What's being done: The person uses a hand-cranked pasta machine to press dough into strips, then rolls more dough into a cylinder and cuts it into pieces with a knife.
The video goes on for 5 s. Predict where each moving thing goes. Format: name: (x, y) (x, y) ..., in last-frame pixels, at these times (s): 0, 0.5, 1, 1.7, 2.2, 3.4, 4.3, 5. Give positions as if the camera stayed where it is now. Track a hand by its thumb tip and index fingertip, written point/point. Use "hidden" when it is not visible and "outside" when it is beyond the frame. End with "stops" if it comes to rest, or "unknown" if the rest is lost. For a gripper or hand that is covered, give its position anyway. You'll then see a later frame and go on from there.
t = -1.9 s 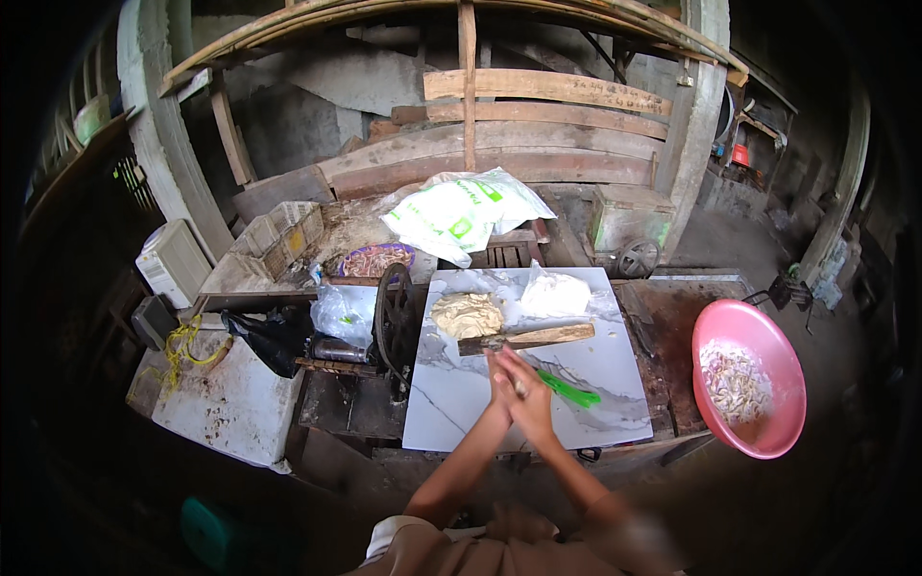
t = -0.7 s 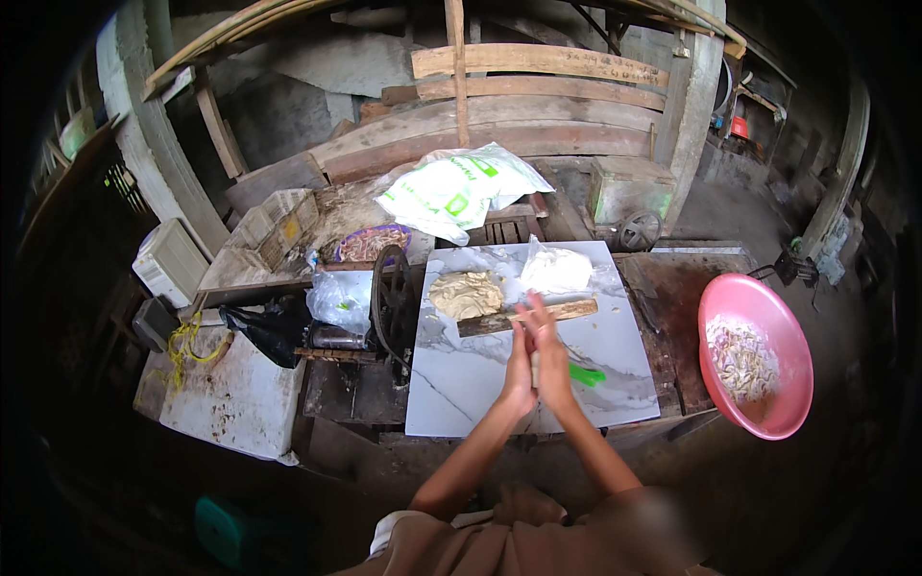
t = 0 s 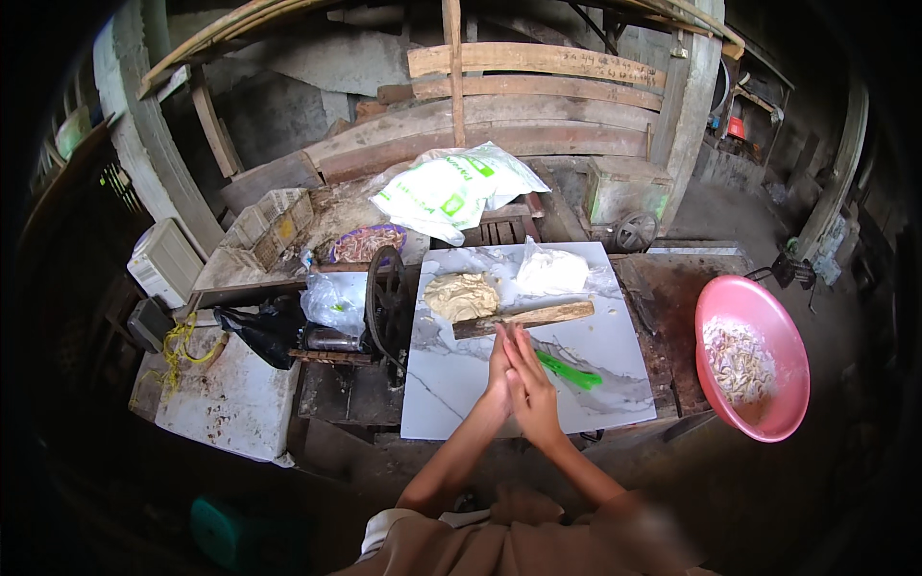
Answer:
green-handled knife: (562, 369) (562, 369) (562, 369) (562, 369) (562, 369) (562, 369) (559, 363) (632, 332)
left hand: (504, 326)/(525, 323) (464, 334)/(478, 329) (466, 325)/(491, 311) (483, 334)/(510, 330) (491, 335)/(513, 326) (513, 382)/(507, 357) (551, 386)/(541, 350) (628, 357)/(627, 335)
right hand: (526, 365)/(517, 337) (508, 363)/(505, 354) (508, 341)/(498, 331) (521, 353)/(500, 330) (512, 359)/(511, 338) (512, 386)/(511, 359) (562, 376)/(567, 353) (629, 359)/(636, 341)

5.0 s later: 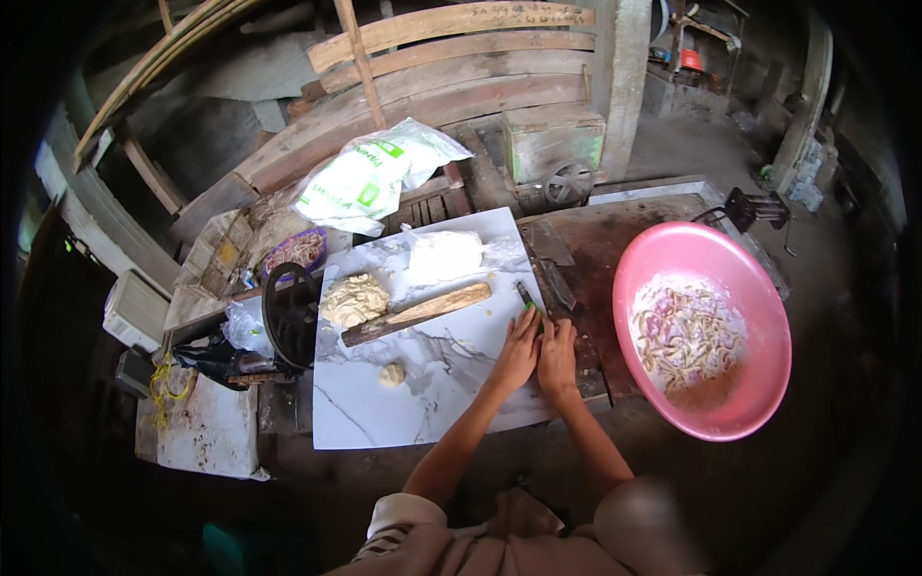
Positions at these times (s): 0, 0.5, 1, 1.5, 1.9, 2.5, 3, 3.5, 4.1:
small piece of dough: (392, 374) (392, 374) (392, 374) (392, 374) (392, 374) (392, 374) (392, 370) (406, 377) (385, 348)
wooden rolling pin: (418, 312) (418, 313) (414, 329) (431, 357) (433, 371) (431, 354) (424, 346) (445, 357) (414, 327)
left hand: (541, 337)/(538, 312) (415, 331)/(412, 311) (361, 341)/(361, 328) (379, 358)/(376, 353) (378, 363)/(352, 341) (381, 377)/(355, 360) (391, 376)/(349, 341) (408, 380)/(366, 345) (381, 349)/(376, 345)
right hand: (542, 340)/(547, 318) (436, 328)/(431, 303) (417, 348)/(408, 323) (400, 350)/(413, 332) (405, 365)/(408, 341) (396, 346)/(406, 337) (396, 365)/(400, 336) (402, 363)/(414, 340) (393, 326)/(414, 319)

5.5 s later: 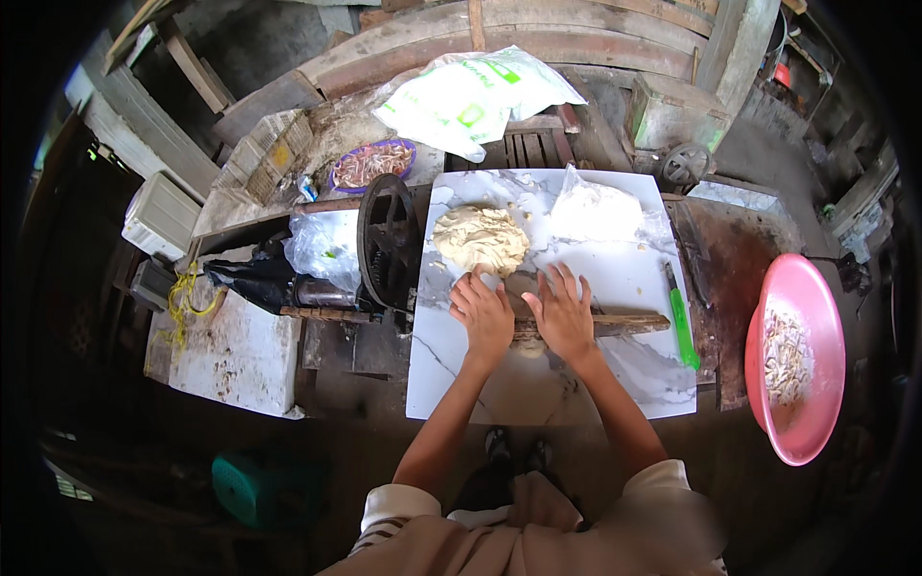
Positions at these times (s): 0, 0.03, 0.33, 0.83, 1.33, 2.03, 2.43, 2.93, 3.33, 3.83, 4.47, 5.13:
wooden rolling pin: (573, 325) (574, 326) (575, 347) (581, 354) (573, 348) (578, 354) (571, 319) (573, 349) (579, 353) (576, 374) (566, 352) (567, 360)
left hand: (501, 292)/(478, 271) (501, 294)/(475, 272) (500, 326)/(466, 296) (495, 340)/(459, 313) (497, 331)/(463, 305) (515, 356)/(490, 325) (516, 307)/(499, 277) (523, 350)/(521, 322) (536, 352)/(537, 337) (525, 336)/(523, 332) (495, 314)/(465, 295) (486, 342)/(451, 316)
right hand: (530, 303)/(545, 283) (529, 302)/(545, 281) (535, 330)/(543, 303) (539, 343)/(547, 314) (539, 330)/(549, 298) (537, 352)/(546, 316) (527, 297)/(540, 267) (548, 370)/(552, 330) (560, 371)/(559, 347) (565, 388)/(559, 368) (529, 339)/(541, 323) (535, 343)/(542, 310)

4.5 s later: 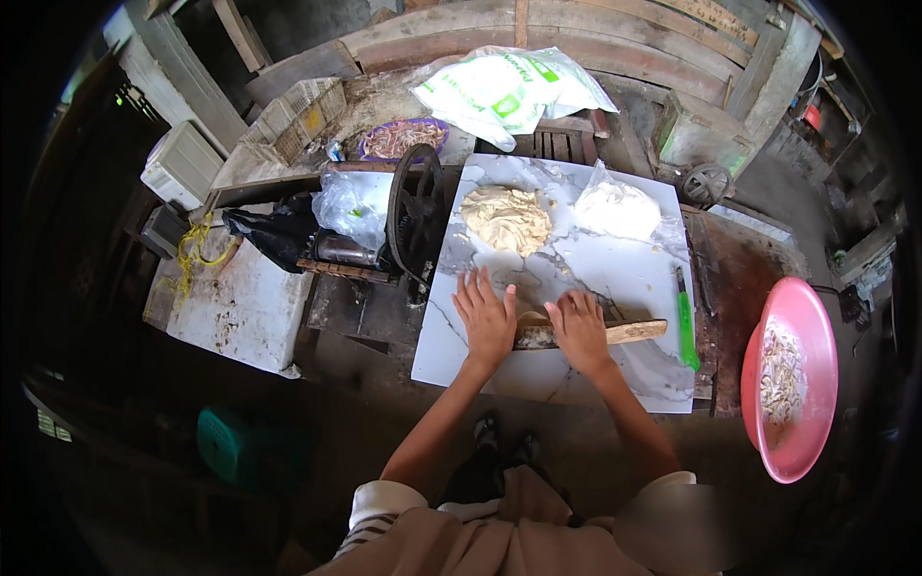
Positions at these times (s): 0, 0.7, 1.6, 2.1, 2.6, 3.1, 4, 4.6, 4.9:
small piece of dough: (532, 318) (532, 318) (532, 318) (532, 318) (539, 338) (532, 327) (524, 312) stops
wooden rolling pin: (575, 336) (576, 342) (570, 311) (576, 349) (580, 342) (577, 353) (578, 323) stops
left hand: (512, 288)/(485, 267) (499, 315)/(470, 284) (500, 264)/(481, 237) (517, 332)/(510, 311) (538, 347)/(545, 328) (539, 309)/(540, 305) (505, 261)/(478, 232) (504, 280)/(473, 252) (502, 282)/(473, 255)
right hand: (541, 318)/(554, 305) (546, 322)/(557, 291) (535, 269)/(557, 240) (536, 346)/(565, 308) (558, 359)/(563, 329) (564, 367)/(564, 342) (543, 278)/(564, 250) (544, 295)/(566, 266) (540, 296)/(568, 265)

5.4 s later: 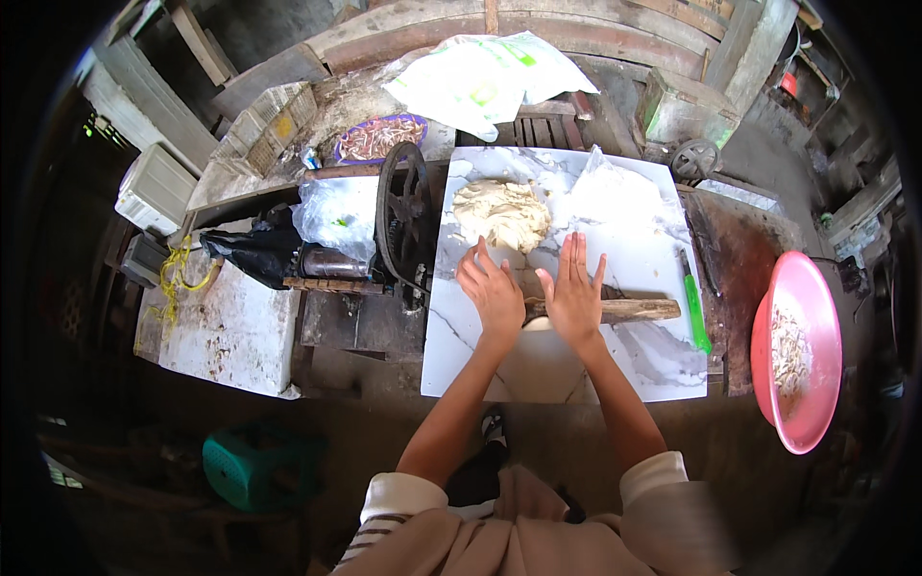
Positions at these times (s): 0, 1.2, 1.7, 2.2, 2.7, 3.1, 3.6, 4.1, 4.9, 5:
small piece of dough: (537, 325) (545, 331) (528, 305) stops
wooden rolling pin: (583, 310) (594, 345) (595, 340) (581, 322) (585, 330) (579, 305) (581, 314) (581, 332) (577, 327) (574, 315)
left hand: (504, 267)/(480, 241) (550, 312)/(546, 304) (503, 271)/(508, 266) (501, 262)/(473, 244) (501, 299)/(479, 282) (498, 249)/(483, 238) (498, 276)/(485, 255) (497, 317)/(479, 291) (497, 307)/(463, 281) (495, 282)/(458, 260)
right hand: (539, 274)/(573, 240) (562, 364)/(570, 337) (564, 356)/(573, 329) (544, 281)/(566, 265) (550, 308)/(565, 275) (545, 254)/(568, 230) (547, 276)/(567, 247) (546, 317)/(569, 283) (538, 311)/(554, 277) (537, 285)/(553, 254)

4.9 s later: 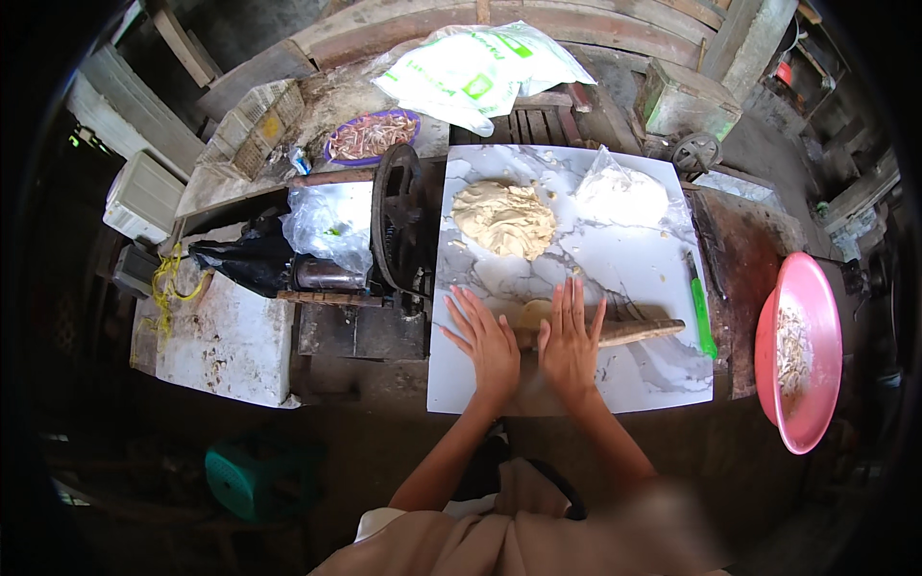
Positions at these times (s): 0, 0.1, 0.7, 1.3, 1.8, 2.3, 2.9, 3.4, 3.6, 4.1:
green-handled knife: (699, 305) (699, 305) (699, 305) (699, 305) (699, 305) (699, 305) (699, 305) (699, 305) (697, 291) (680, 326)
wooden rolling pin: (586, 336) (583, 322) (581, 320) (588, 361) (593, 301) (596, 357) (614, 253) stops
left hand: (502, 316)/(467, 290) (500, 290)/(460, 267) (504, 290)/(469, 267) (515, 361)/(502, 327) (532, 264)/(502, 231) (536, 366)/(524, 327) (553, 281)/(556, 251) (579, 277)/(586, 253) (659, 293)/(663, 275) (670, 323)/(659, 296)
right hand: (545, 320)/(562, 283) (545, 292)/(561, 259) (542, 295)/(559, 261) (541, 376)/(562, 338) (558, 267)/(580, 234) (558, 370)/(569, 334) (611, 274)/(607, 244) (662, 277)/(668, 257) (683, 300)/(700, 279) (678, 347)/(688, 321)

